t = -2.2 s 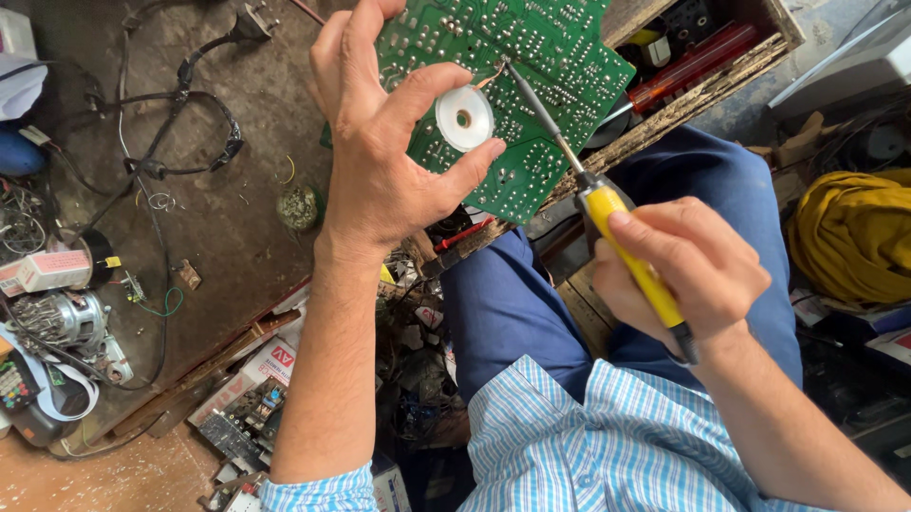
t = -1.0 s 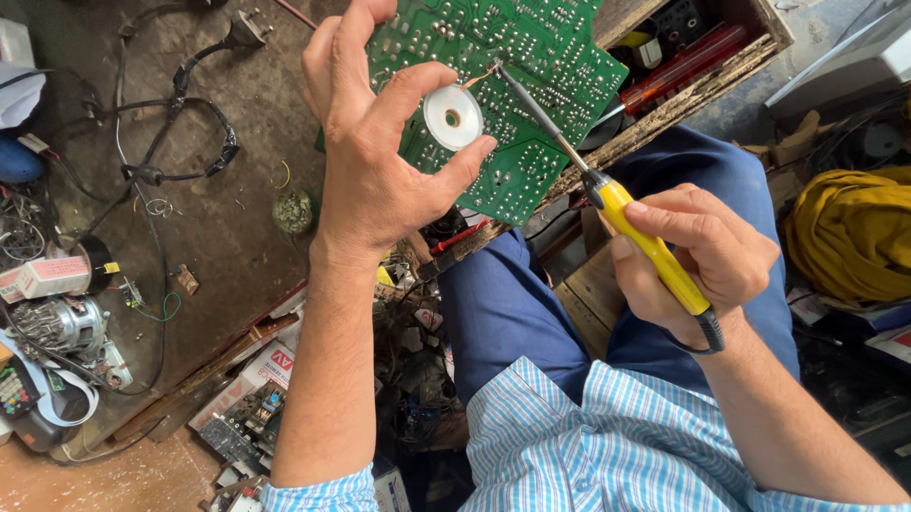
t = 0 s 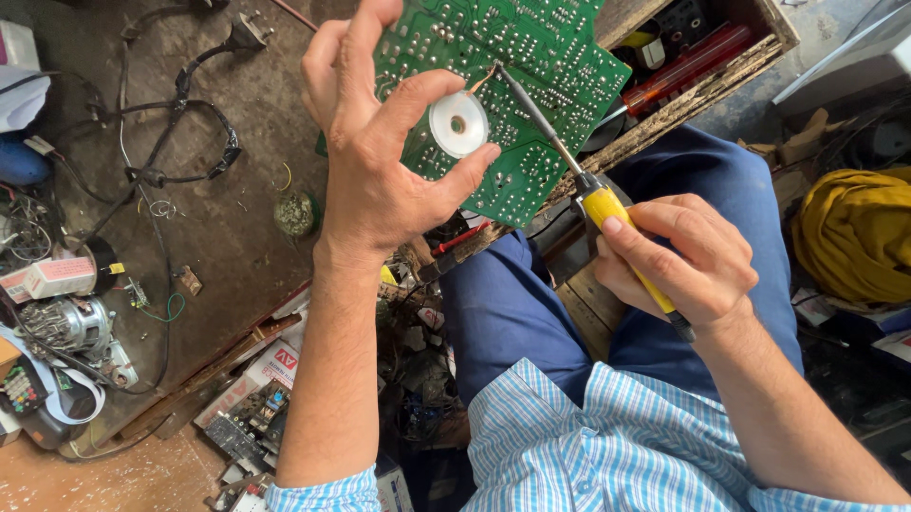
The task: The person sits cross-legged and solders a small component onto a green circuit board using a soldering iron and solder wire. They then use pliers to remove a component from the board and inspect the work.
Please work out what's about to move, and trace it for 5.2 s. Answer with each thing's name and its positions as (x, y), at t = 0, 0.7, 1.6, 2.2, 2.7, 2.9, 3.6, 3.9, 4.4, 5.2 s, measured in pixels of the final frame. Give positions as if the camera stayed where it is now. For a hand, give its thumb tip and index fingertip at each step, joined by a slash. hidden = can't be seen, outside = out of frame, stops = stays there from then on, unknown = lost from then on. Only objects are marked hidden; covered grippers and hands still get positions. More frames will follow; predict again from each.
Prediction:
yellow soldering iron: (596, 199) (626, 182) (626, 180) (784, 229) (885, 149) outside outside outside outside hidden
white spool of desoldering wick: (458, 124) (462, 126) (463, 130) (324, 282) (287, 425) (342, 339) (283, 257) (201, 311) (217, 278) (243, 242)
left hand: (488, 153)/(455, 96) (490, 154)/(460, 95) (486, 163)/(460, 105) (347, 313)/(306, 259) (305, 422)/(280, 406) (369, 340)/(338, 315) (310, 246)/(266, 267) (203, 293)/(192, 323) (236, 259)/(210, 287) (254, 207)/(191, 246)
right hand: (605, 217)/(608, 218) (649, 212)/(658, 193) (647, 209)/(657, 187) (833, 267)/(836, 247) outside (900, 257)/outside outside (903, 48)/outside outside (557, 123)/(567, 120)

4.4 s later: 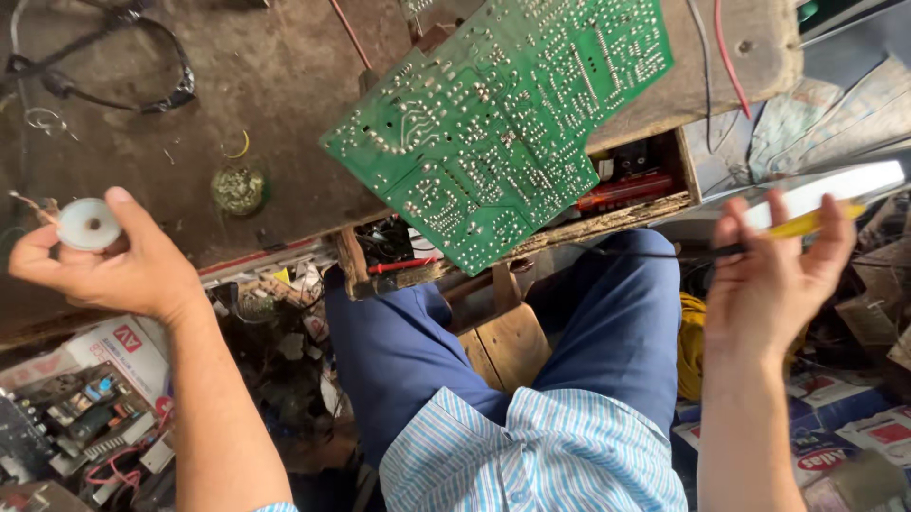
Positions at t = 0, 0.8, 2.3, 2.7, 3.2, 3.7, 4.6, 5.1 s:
white spool of desoldering wick: (90, 225) (132, 204) stops
large green circuit board: (505, 121) (505, 121) (505, 121) (507, 112) (494, 144) (489, 148) (488, 169) (488, 169)
left hand: (118, 208)/(70, 232) (174, 160)/(68, 176) (318, 300)/(269, 289) (480, 291)/(412, 219) (399, 304)/(335, 201) (422, 326)/(352, 217) (370, 331)/(392, 337) (391, 338)/(393, 345)
right hand: (756, 230)/(830, 205) (500, 185)/(507, 186) (580, 288)/(578, 261) (682, 105)/(648, 90) (625, 201)/(616, 180) (622, 224)/(636, 180) (526, 373)/(489, 292) (519, 328)/(496, 295)

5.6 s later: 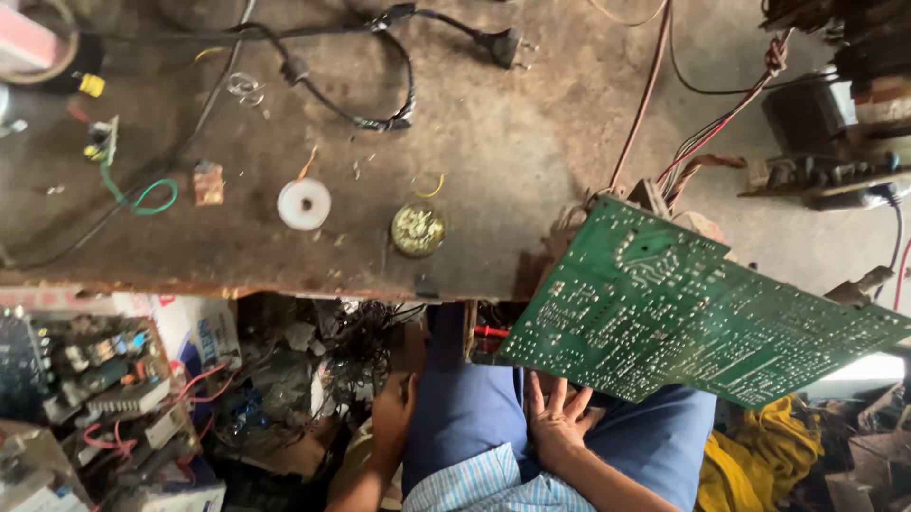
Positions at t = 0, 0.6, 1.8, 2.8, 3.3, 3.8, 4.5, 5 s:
left hand: (417, 372)/(410, 370) (408, 416)/(404, 409) (415, 392)/(422, 400) (388, 396)/(385, 419) (269, 420)/(277, 448) (678, 501)/(669, 470) outside outside
right hand: (537, 433)/(531, 368) (522, 414)/(526, 340) (652, 367)/(664, 312) (557, 401)/(563, 399) (582, 421)/(572, 401) (899, 395)/(865, 353) outside/(862, 311) outside/(844, 301)

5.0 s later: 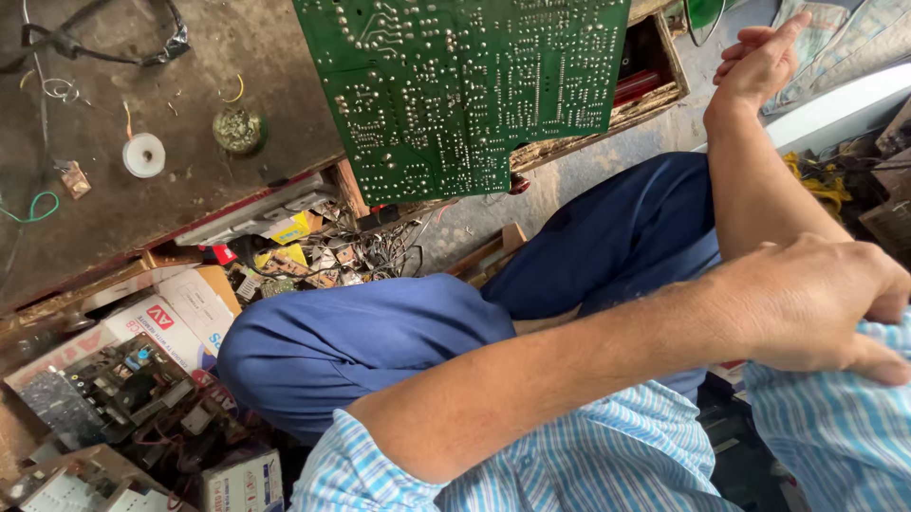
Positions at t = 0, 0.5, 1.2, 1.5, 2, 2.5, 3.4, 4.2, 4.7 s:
large green circuit board: (463, 74) (463, 74) (463, 74) (463, 74) (463, 74) (463, 74) (502, 64) (454, 61) (457, 80)
wooden tool drawer: (512, 139) (512, 139) (512, 139) (512, 139) (512, 139) (512, 139) (512, 139) (517, 142) (541, 157)
left hand: (898, 370)/(885, 316) (797, 369)/(825, 330) (763, 410)/(769, 379) (839, 446)/(790, 383) (774, 284)/(782, 281) (845, 451)/(879, 428) (339, 33)/(361, 91) (290, 38)/(330, 63) (301, 58)/(330, 63)
right hand: outside/(747, 15) (865, 21)/(779, 27) (856, 60)/(801, 46) (860, 52)/(804, 44) (855, 41)/(807, 36) (847, 36)/(796, 31) (599, 141)/(605, 117) (513, 203)/(500, 157) (486, 201)/(489, 187)

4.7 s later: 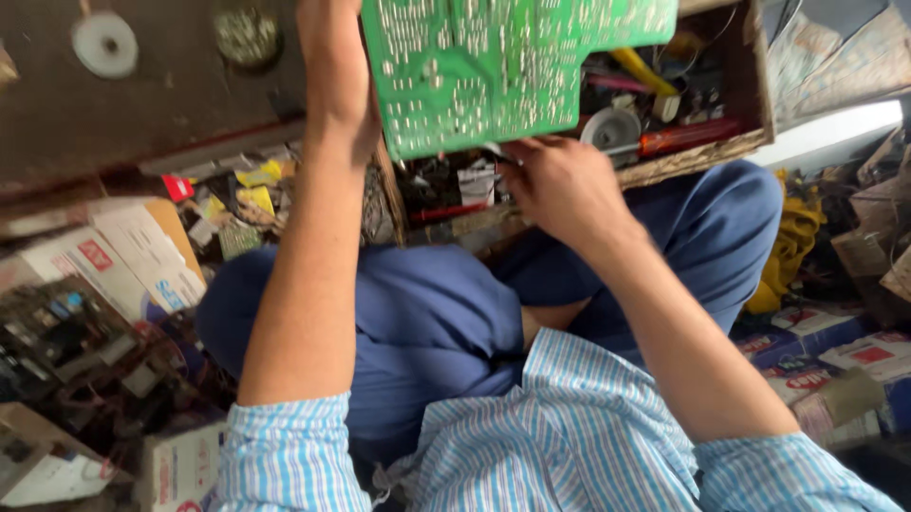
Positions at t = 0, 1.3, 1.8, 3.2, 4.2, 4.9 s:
large green circuit board: (510, 28) (515, 25) (519, 28) (511, 41) (506, 23) (500, 12)
metal tweezers: (498, 154) (570, 51) (547, 65) (536, 66) (578, 176) (578, 170)
left hand: outside (371, 35)/outside (387, 57)/outside (381, 64)/outside (352, 21)/outside outside
right hand: (509, 174)/(514, 159) (569, 69)/(579, 59) (549, 74)/(553, 81) (537, 76)/(544, 94) (605, 199)/(571, 171) (615, 189)/(577, 163)

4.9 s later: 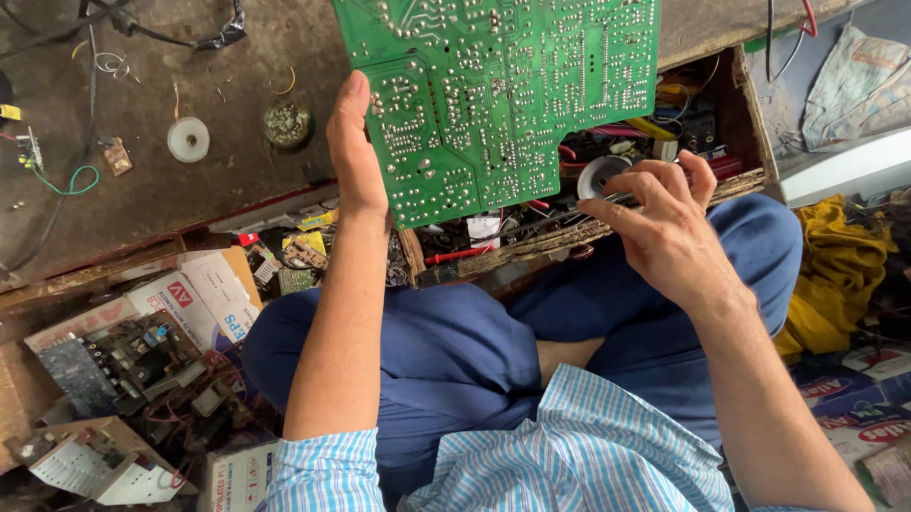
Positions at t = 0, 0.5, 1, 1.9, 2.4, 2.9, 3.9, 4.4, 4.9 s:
large green circuit board: (501, 78) (504, 73) (504, 72) (505, 97) (496, 98) (491, 106) (487, 112) stops
left hand: (350, 78)/(394, 65) (354, 78)/(387, 57) (359, 72)/(397, 62) (362, 107)/(428, 74) (337, 127)/(425, 90) (345, 147)/(433, 100) (354, 164)/(422, 125) (352, 169)/(415, 128) (349, 171)/(411, 126)
right hand: (624, 228)/(580, 205) (621, 225)/(579, 204) (627, 126)/(703, 58) (558, 188)/(679, 85) (565, 233)/(686, 103) (563, 226)/(685, 106) (561, 230)/(687, 115) (558, 231)/(688, 120) (557, 232)/(681, 120)

